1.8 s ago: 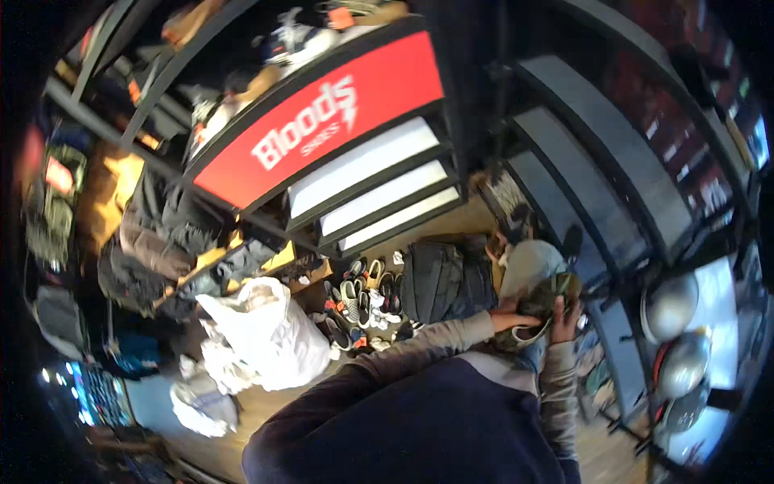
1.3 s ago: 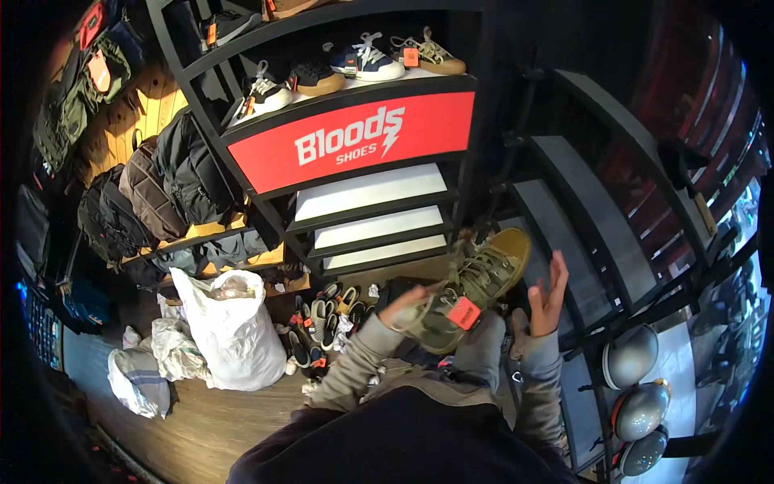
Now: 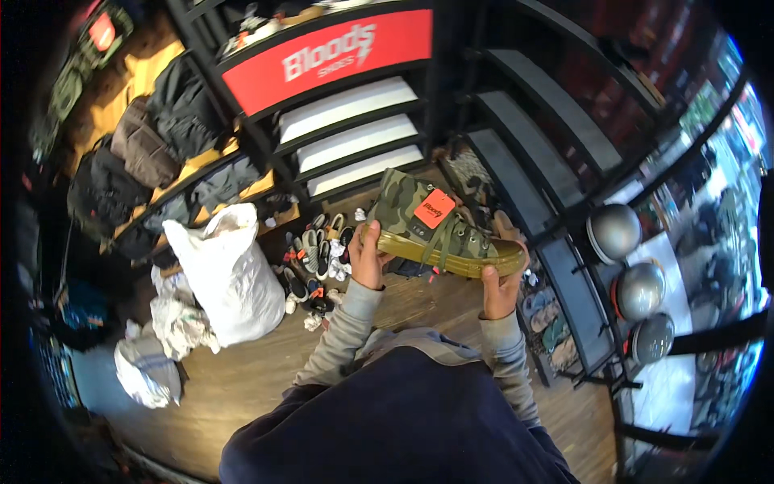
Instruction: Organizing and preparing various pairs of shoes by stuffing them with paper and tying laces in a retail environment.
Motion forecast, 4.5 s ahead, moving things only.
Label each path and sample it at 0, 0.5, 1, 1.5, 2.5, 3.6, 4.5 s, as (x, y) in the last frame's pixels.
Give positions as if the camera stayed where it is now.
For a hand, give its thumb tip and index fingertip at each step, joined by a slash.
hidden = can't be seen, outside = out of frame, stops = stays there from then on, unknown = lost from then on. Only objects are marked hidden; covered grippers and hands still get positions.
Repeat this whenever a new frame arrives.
green camouflage high-top sneaker: (441, 236) (202, 284) (208, 257) (285, 147) (307, 114) (307, 119) (298, 124)
left hand: (373, 225)/(372, 218) (212, 303)/(219, 280) (202, 271)/(217, 253) (292, 219)/(292, 217) (321, 185)/(320, 185) (322, 212)/(320, 215) (303, 327)/(307, 327)
right hand: (490, 265)/(517, 240) (321, 271)/(314, 256) (296, 270)/(292, 266) (358, 191)/(356, 192) (358, 133)/(359, 129) (333, 134)/(345, 120) (389, 254)/(391, 250)

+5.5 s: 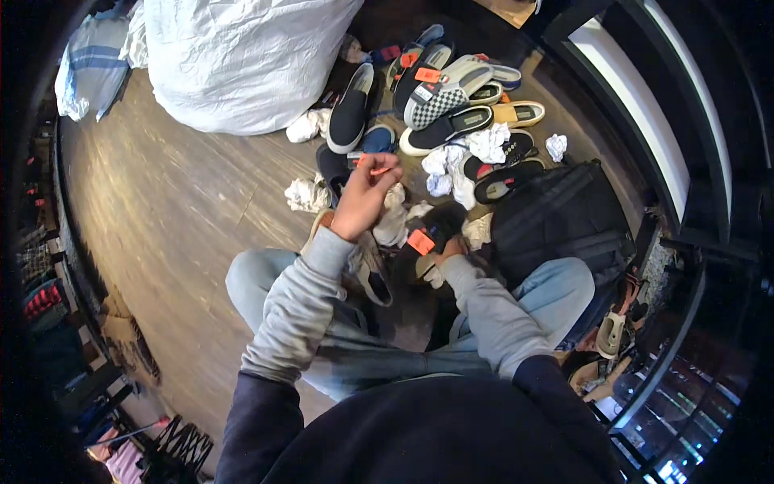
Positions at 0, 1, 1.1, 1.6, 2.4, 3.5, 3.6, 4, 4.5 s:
black lace-up sneaker with orange tag: (433, 232) (405, 167) (407, 169) (432, 172) (429, 172) (424, 167) (424, 166) (421, 166) (415, 168)
left hand: (417, 172)/(414, 160) (349, 132)/(378, 132) (352, 132)/(380, 131) (366, 127)/(389, 128) (360, 126)/(386, 125) (352, 121)/(380, 114) (353, 120)/(382, 114) (349, 121)/(379, 113) (330, 140)/(390, 113)
right hand: (439, 250)/(453, 229) (446, 218)/(440, 182) (451, 208)/(446, 178) (512, 190)/(509, 181) (519, 188)/(518, 177) (519, 182)/(514, 182) (520, 182)/(515, 183) (517, 181)/(512, 181) (478, 175)/(471, 182)

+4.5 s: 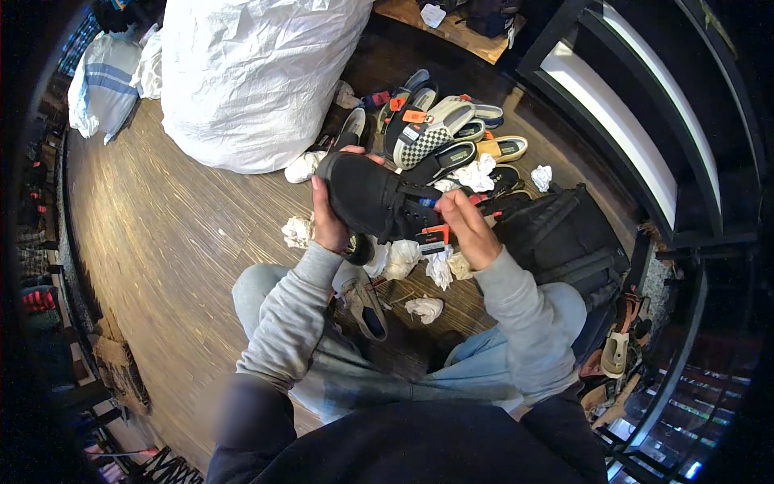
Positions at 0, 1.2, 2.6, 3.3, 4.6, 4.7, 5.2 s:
black lace-up sneaker with orange tag: (387, 201) (402, 198) (414, 197) (405, 195) (418, 204) (411, 214) (411, 216)
left hand: (306, 172)/(360, 149) (343, 179)/(377, 153) (345, 167)/(395, 186) (340, 177)/(391, 187) (356, 189)/(407, 203) (361, 190)/(405, 200) (368, 189)/(406, 195)
right hand: (446, 200)/(441, 209) (461, 194)/(461, 173) (471, 212)/(455, 167) (449, 226)/(435, 182) (475, 190)/(451, 189) (471, 193)/(445, 195) (476, 199)/(450, 197)

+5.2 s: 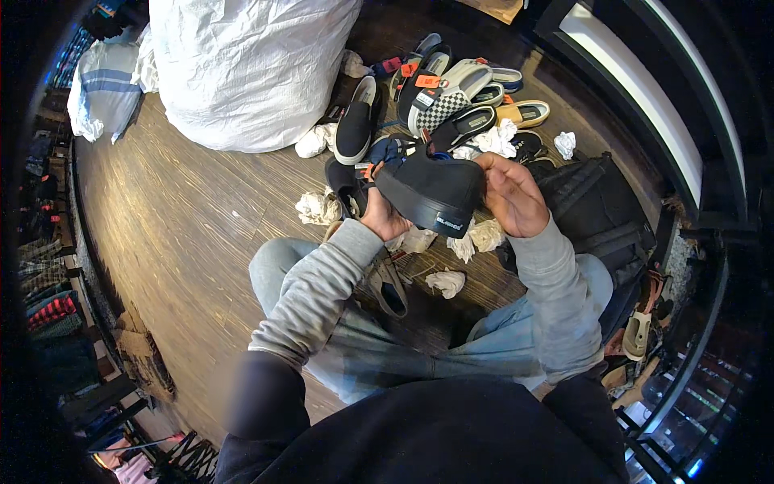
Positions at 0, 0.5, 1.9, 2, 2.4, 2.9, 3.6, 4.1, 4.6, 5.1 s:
black lace-up sneaker with orange tag: (427, 188) (443, 147) (427, 136) (424, 133) (406, 133) (416, 141) (472, 120) (374, 148) (416, 180) (440, 166)
left hand: (380, 160)/(422, 164) (354, 144)/(403, 151) (388, 152)/(360, 126) (377, 146)/(362, 123) (345, 135)/(373, 129) (352, 131)/(377, 126) (368, 147)/(376, 146) (385, 149)/(399, 152) (409, 225)/(415, 202) (353, 142)/(416, 153)
right hand: (496, 168)/(467, 167) (498, 139)/(504, 124) (510, 134)/(486, 153) (504, 137)/(487, 144) (478, 165)/(494, 149) (481, 157)/(491, 123) (500, 125)/(516, 104) (405, 224)/(410, 190) (494, 129)/(488, 129) (522, 137)/(501, 130)

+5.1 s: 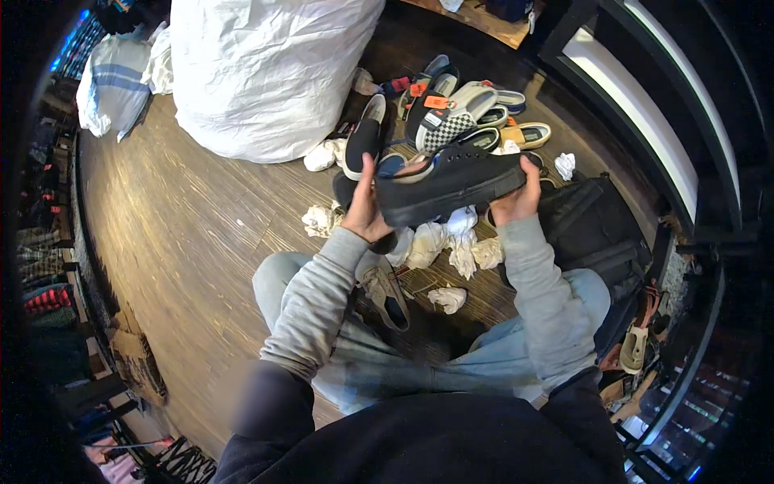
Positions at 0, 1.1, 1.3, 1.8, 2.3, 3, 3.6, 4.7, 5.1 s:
black lace-up sneaker with orange tag: (447, 184) (465, 178) (465, 186) (453, 185) (434, 185) (430, 199) (446, 197) (251, 166) (239, 255)
left hand: (365, 157)/(424, 171) (380, 158)/(424, 166) (405, 171)/(435, 173) (408, 188)/(427, 175) (383, 162)/(426, 167) (380, 162)/(409, 165) (365, 166)/(429, 172) (156, 218)/(223, 173) (263, 364)/(271, 360)
right hand: (525, 157)/(505, 150) (544, 140)/(523, 132) (507, 157)/(517, 146) (412, 244)/(426, 208) (424, 246)/(433, 213) (421, 269)/(440, 208) (435, 218)/(436, 203) (516, 164)/(520, 145) (504, 170)/(510, 153)

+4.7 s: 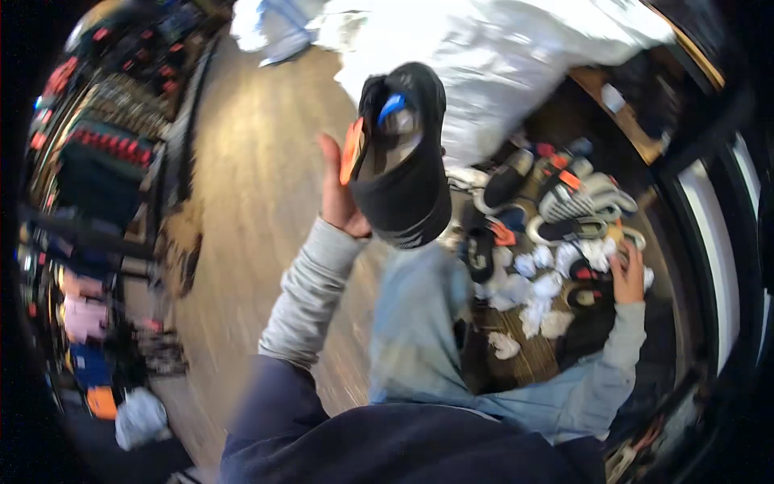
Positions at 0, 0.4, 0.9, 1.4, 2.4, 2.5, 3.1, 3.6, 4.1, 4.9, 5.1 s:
black lace-up sneaker with orange tag: (402, 155) (345, 220) (345, 220) (292, 268) (572, 252) (579, 273) (548, 259) (547, 245) (544, 280) (558, 301) (555, 299)
left hand: (332, 151)/(410, 152) (311, 320)/(320, 320) (322, 287)/(325, 289) (321, 292)/(302, 288) (518, 286)/(508, 268) (524, 267)/(527, 237) (545, 266)/(550, 248) (551, 270)/(543, 236) (541, 269)/(535, 269) (535, 323)/(559, 311) (522, 325)/(534, 329)
right hand: (612, 257)/(620, 243) (599, 258)/(609, 247) (585, 251)/(595, 237) (579, 290)/(590, 272) (607, 262)/(594, 236) (619, 266)/(603, 246) (613, 279)/(606, 272) (625, 282)/(647, 288) (568, 288)/(576, 291) (551, 336)/(558, 333) (530, 374)/(532, 369)

